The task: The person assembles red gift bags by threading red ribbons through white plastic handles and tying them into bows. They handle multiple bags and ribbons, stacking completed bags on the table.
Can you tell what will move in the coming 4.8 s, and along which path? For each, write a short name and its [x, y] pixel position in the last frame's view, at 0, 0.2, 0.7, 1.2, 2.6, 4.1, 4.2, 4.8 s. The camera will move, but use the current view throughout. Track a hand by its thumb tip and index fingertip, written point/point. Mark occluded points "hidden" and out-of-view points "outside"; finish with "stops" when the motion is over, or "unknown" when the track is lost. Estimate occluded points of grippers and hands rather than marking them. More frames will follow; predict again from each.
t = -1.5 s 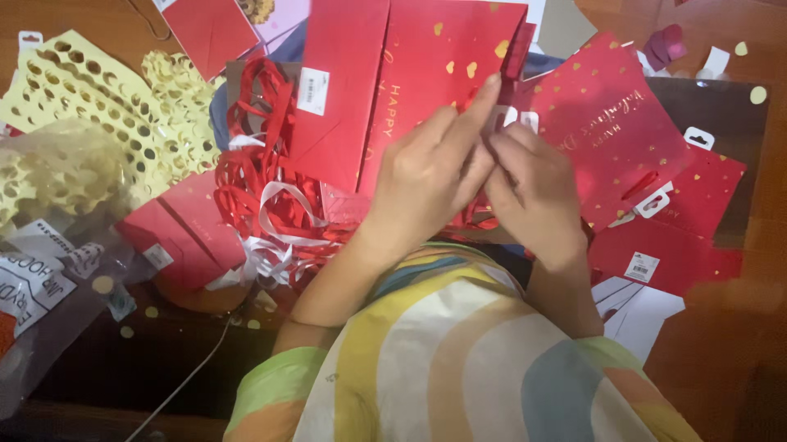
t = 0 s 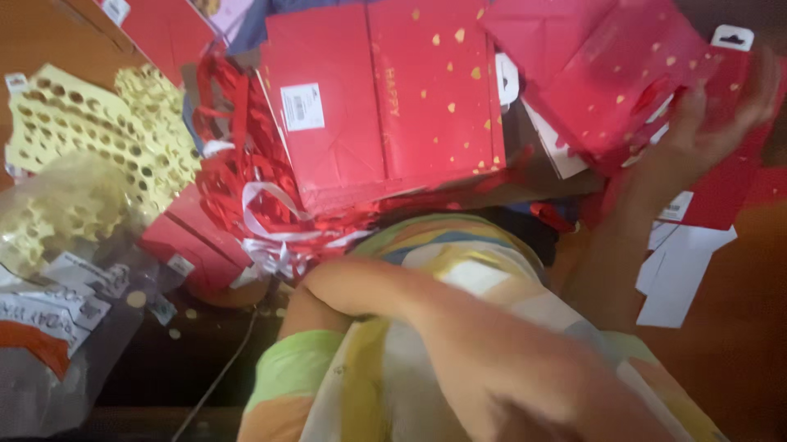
red gift bag with gold hearts: [600, 68] [595, 51] stops
red gift bag with gold hearts: [384, 98] [384, 98] [379, 98] [375, 99] [368, 94] [379, 92] stops
red ribbon: hidden hidden [473, 182] [473, 194] [468, 74] hidden hidden [448, 111]
left hand: outside [530, 166]/[544, 135] [495, 108]/[473, 27] [466, 112]/[451, 38] [451, 107]/[446, 45] [444, 105]/[442, 68] [444, 103]/[443, 68] [444, 129]/[445, 108]
right hand: [694, 85]/[761, 60] [616, 101]/[613, 87] [510, 185]/[513, 167] [541, 161]/[540, 148] [493, 82]/[491, 54] [465, 111]/[472, 106] [463, 113]/[470, 107] [461, 121]/[470, 120]

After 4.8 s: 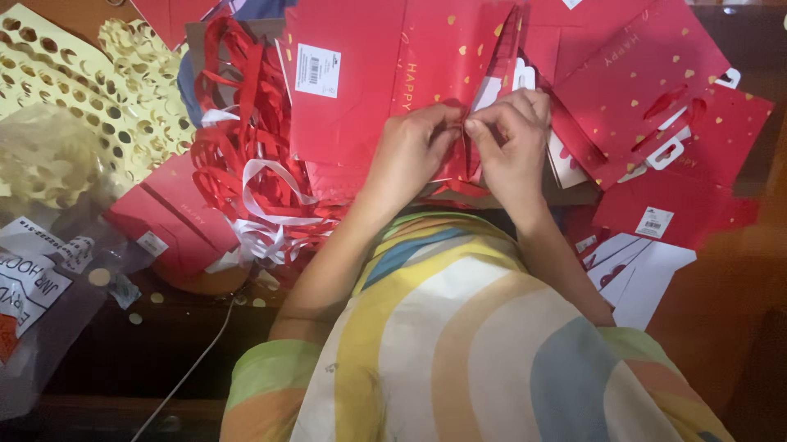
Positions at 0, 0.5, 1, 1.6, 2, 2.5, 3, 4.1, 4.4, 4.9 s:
red ribbon: [459, 114] [462, 104] [459, 75] [474, 99] [457, 88] [445, 92] [466, 56] [448, 85] [447, 70] [436, 78]
left hand: [454, 131]/[457, 111] [437, 102]/[437, 98] [425, 27]/[429, 23] [441, 0]/[457, 18] outside [442, 4]/outside outside/[463, 2] [466, 4]/[488, 5] outside outside
right hand: [469, 125]/[478, 126] [487, 114]/[500, 103] [491, 127]/[505, 120] [491, 125]/[493, 94] [490, 125]/[489, 115] [487, 125]/[484, 115] [487, 124]/[483, 106] [469, 135]/[473, 104] [488, 121]/[496, 90] [493, 121]/[501, 105]

